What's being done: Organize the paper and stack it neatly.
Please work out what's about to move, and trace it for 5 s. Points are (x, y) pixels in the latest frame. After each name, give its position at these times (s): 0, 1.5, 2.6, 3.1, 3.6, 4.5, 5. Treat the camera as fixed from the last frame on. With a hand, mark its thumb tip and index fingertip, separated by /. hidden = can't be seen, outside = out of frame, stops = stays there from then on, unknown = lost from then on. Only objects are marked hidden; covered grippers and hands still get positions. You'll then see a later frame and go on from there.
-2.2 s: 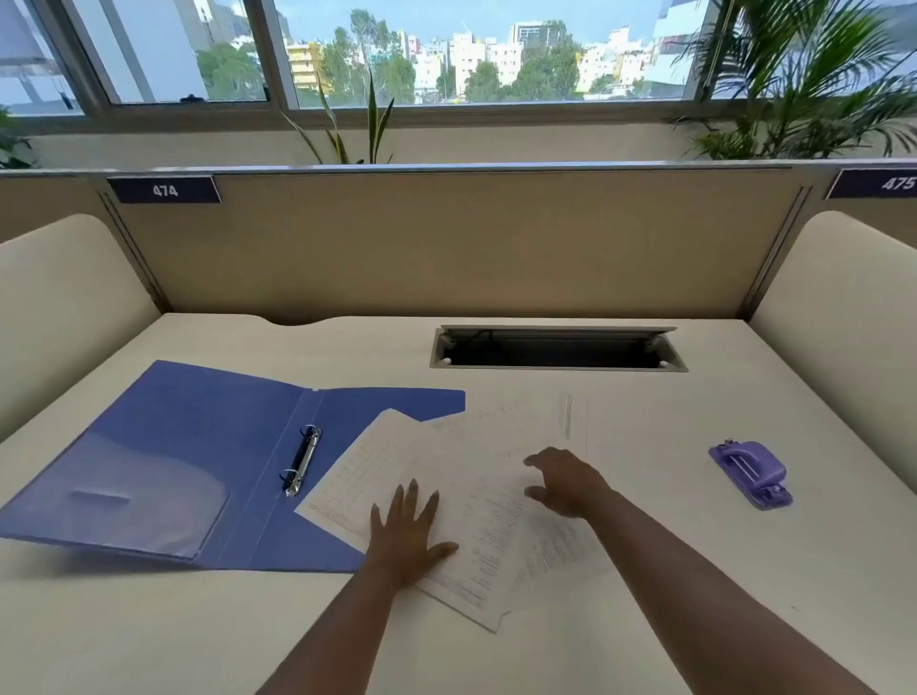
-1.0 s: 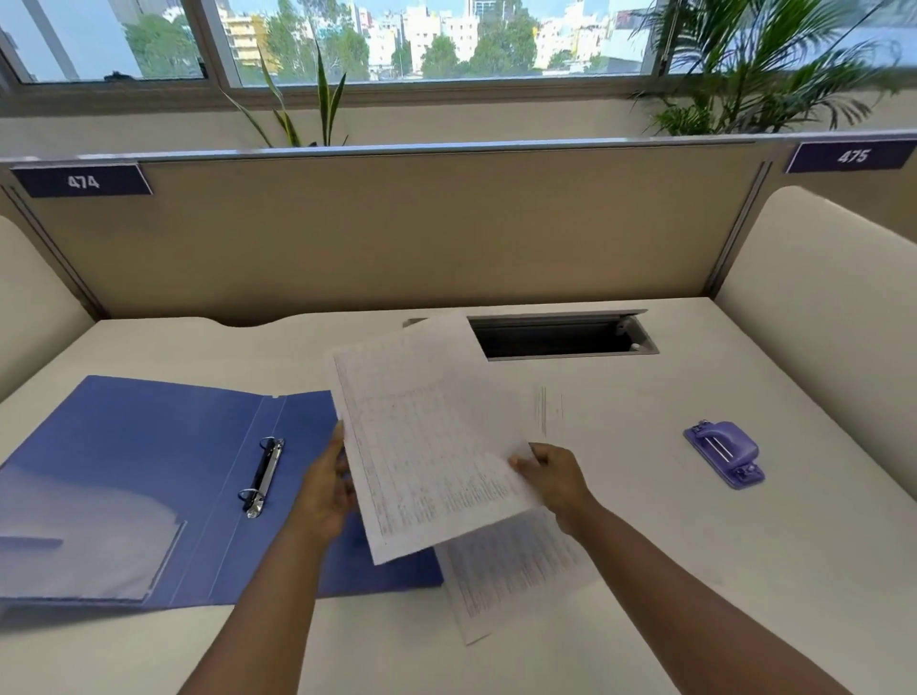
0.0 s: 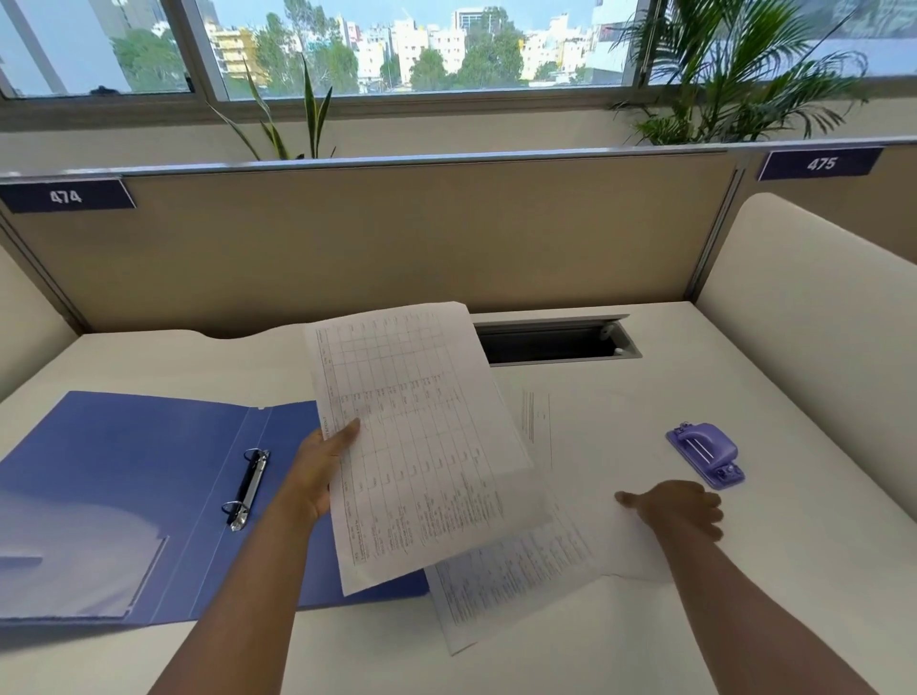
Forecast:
stack of printed papers: (423, 441) (463, 399) (451, 403) (455, 408) (460, 397) (446, 387) (453, 397)
left hand: (361, 422)/(365, 415) (399, 389)/(407, 380) (396, 379)/(397, 357) (385, 375)/(393, 344) (384, 372)/(396, 365) (363, 353)/(378, 354) (374, 359)/(386, 353)
right hand: (621, 499)/(699, 507) (526, 365)/(515, 359) (524, 380)/(527, 358) (537, 380)/(538, 376) (537, 373)/(536, 363) (534, 369)/(537, 373) (536, 375)/(542, 369)

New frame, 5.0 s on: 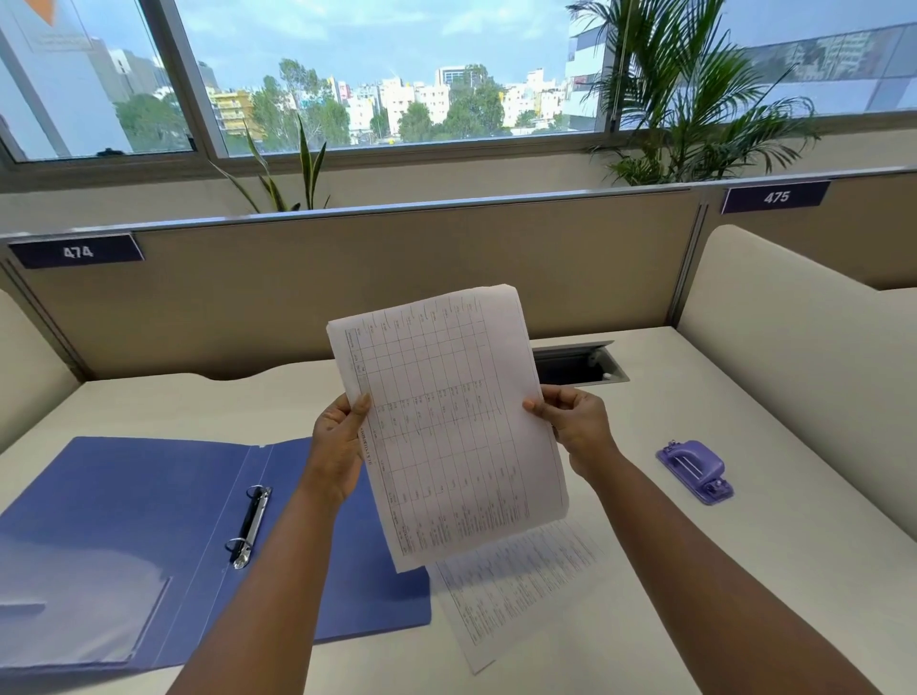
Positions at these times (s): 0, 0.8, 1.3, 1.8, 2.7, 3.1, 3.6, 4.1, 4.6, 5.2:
stack of printed papers: (449, 423) (423, 427) (395, 410) (405, 414) (458, 406) (454, 436) (454, 412) (474, 406) (496, 406) (501, 427)
printed paper sheet: (509, 576) (509, 576) (499, 554) (513, 542) (477, 392) hidden hidden hidden hidden hidden
left hand: (373, 389)/(384, 383) (347, 395)/(358, 381) (336, 393)/(348, 382) (340, 393)/(352, 381) (372, 374)/(390, 372) (387, 379)/(403, 369) (368, 343)/(389, 337) (407, 382)/(410, 361) (434, 393)/(443, 389) (452, 428)/(453, 417)
right hand: (525, 398)/(530, 392) (544, 410)/(542, 420) (536, 520)/(574, 498) (555, 511)/(570, 490) (560, 397)/(551, 407) (542, 421)/(520, 431) (539, 420)/(531, 427) (546, 405)/(543, 405) (546, 419)/(550, 423) (544, 439)/(554, 426)

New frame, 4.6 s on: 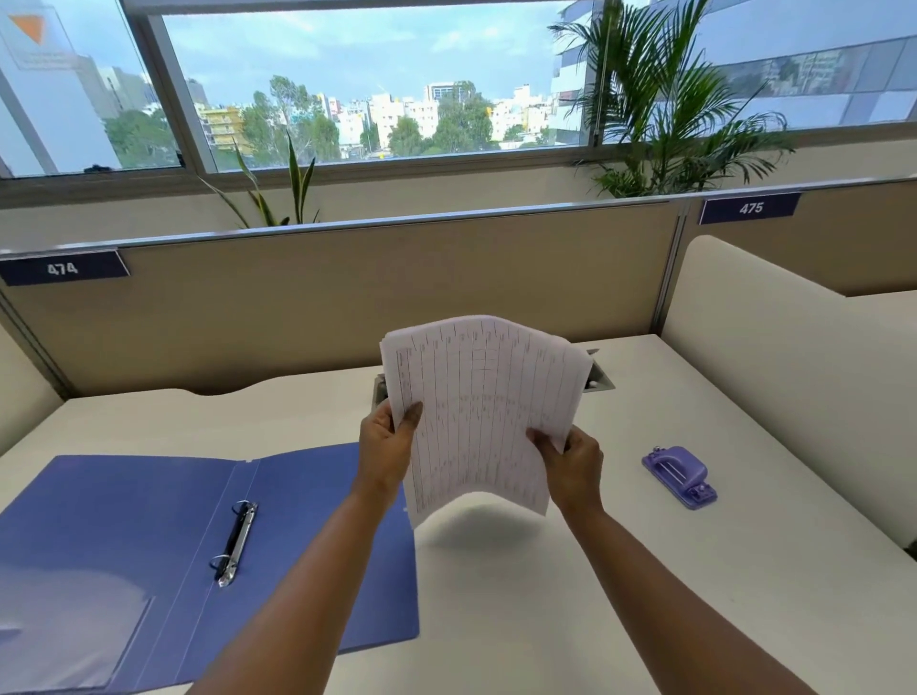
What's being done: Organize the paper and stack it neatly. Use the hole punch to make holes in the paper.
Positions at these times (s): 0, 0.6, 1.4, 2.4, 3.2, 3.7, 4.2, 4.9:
stack of printed papers: (480, 416) (486, 437) (492, 430) (538, 504) stops
purple hole punch: (679, 474) (679, 474) (679, 474) (679, 474) (679, 474) (668, 472) (664, 486) (624, 482)
left hand: (419, 404)/(428, 400) (437, 438)/(439, 427) (431, 444)/(443, 439) (487, 483)/(480, 487) (486, 492)/(476, 497) (487, 492)/(477, 498) (483, 491)/(477, 491) (487, 490)/(481, 491)
right hand: (530, 428)/(534, 431) (529, 448)/(539, 434) (547, 449)/(548, 443) (600, 489)/(610, 487) (608, 491)/(613, 502) (666, 452)/(668, 448) (665, 469)/(677, 477) (627, 469)/(625, 470)

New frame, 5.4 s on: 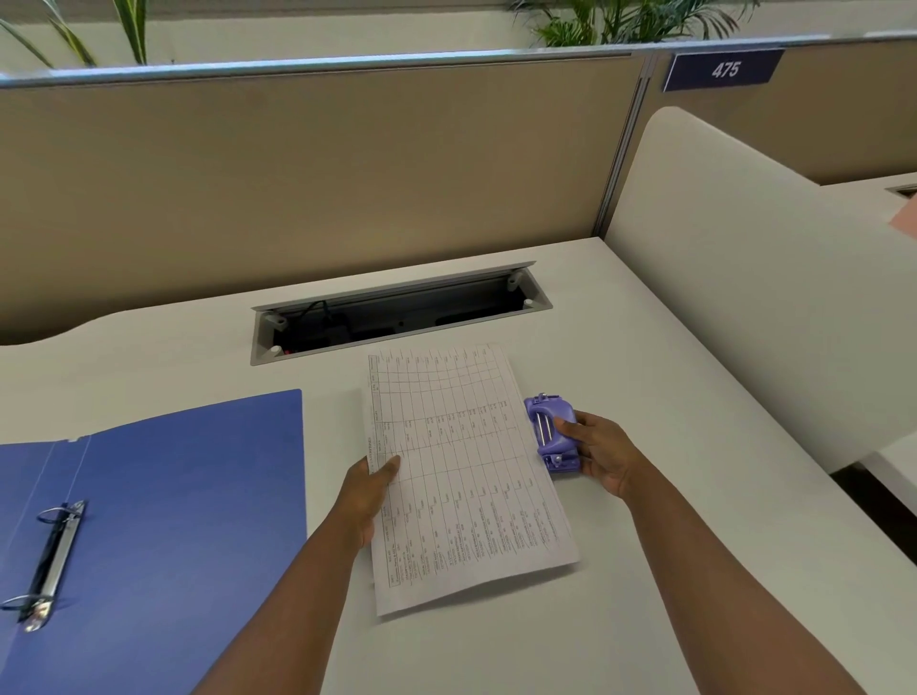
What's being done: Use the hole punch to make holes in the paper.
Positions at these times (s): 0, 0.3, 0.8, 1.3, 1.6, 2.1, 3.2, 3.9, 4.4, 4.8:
purple hole punch: (555, 433) (551, 439) (542, 436) (533, 439) stops
left hand: (396, 455)/(394, 448) (396, 455)/(393, 445) (396, 456)/(394, 450) (399, 458)/(395, 453) (401, 458)/(394, 454) (362, 439)/(391, 453) (403, 457)/(398, 455) stops
right hand: (551, 421)/(546, 413) (544, 430)/(542, 418) (537, 422)/(533, 423) (524, 419)/(525, 423) (529, 419)/(536, 429) (541, 412)/(542, 419) (535, 417)/(552, 441) (556, 381)/(555, 412) (560, 391)/(565, 401) (563, 391)/(567, 400)

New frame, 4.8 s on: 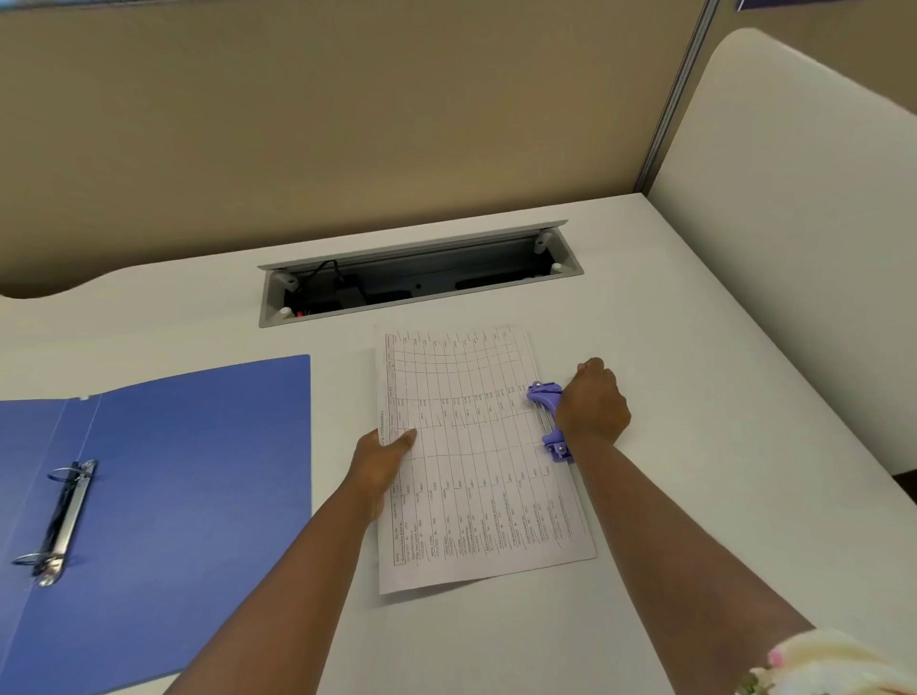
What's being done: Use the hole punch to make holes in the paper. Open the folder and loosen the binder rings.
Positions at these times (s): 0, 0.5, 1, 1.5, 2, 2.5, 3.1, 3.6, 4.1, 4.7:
stack of printed papers: (474, 451) (473, 451) (475, 451) (476, 451) (474, 453) (453, 453) (448, 478) (447, 483) (439, 475) (439, 475)
purple hole punch: (555, 420) (555, 419) (557, 420) (579, 420) (623, 415) stops
left hand: (413, 430)/(407, 427) (412, 430)/(408, 428) (412, 430)/(406, 427) (413, 428)/(404, 425) (411, 428)/(406, 425) (390, 440)/(387, 433) (346, 455)/(347, 472) (347, 464)/(347, 475) (280, 473)/(290, 492) outside
right hand: (591, 368)/(594, 377) (586, 359)/(593, 374) (571, 348)/(571, 394) (563, 377)/(595, 404) (617, 374)/(636, 401) (532, 426)/(535, 429) (527, 448)/(534, 446) (520, 438)/(541, 457) (500, 436)/(487, 470) (191, 530)/(202, 497)

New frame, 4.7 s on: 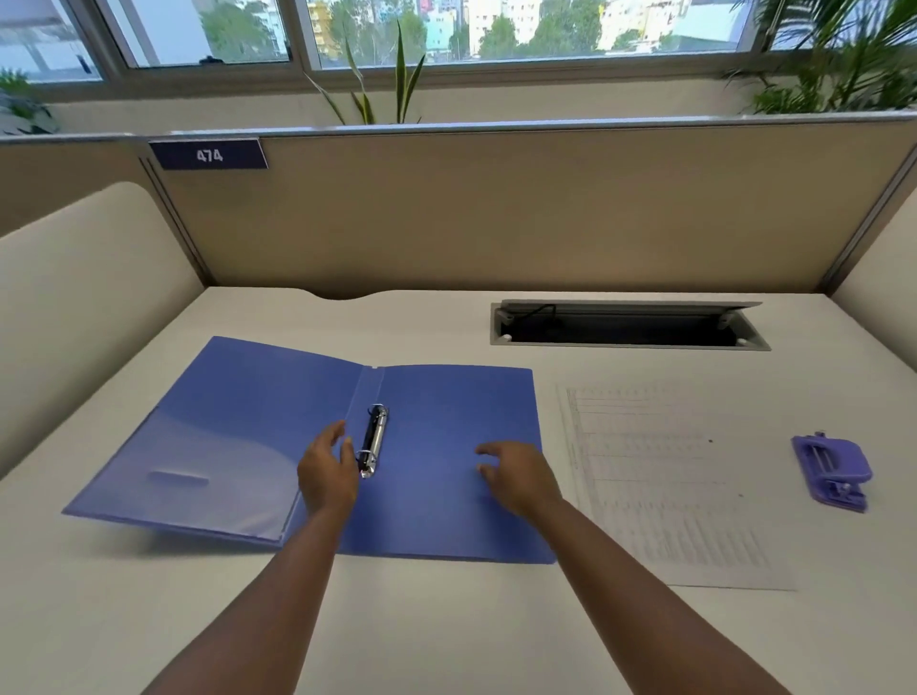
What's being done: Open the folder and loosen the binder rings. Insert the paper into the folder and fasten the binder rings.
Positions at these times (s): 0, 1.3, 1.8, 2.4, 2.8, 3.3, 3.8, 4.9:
blue ring binder: (351, 451) (371, 458) stops
left hand: (344, 441)/(340, 428) (363, 459)/(375, 468) (364, 434)/(361, 463) (365, 454)/(374, 456) (366, 453)/(373, 450) (358, 440)/(361, 439) (569, 492)/(578, 470) (576, 501)/(585, 479)
right hand: (481, 459)/(479, 442) (385, 460)/(384, 466) (393, 458)/(387, 464) (403, 472)/(399, 456) (438, 492)/(444, 461) (557, 457)/(564, 446) (701, 493)/(755, 524) (742, 479)/(750, 499)

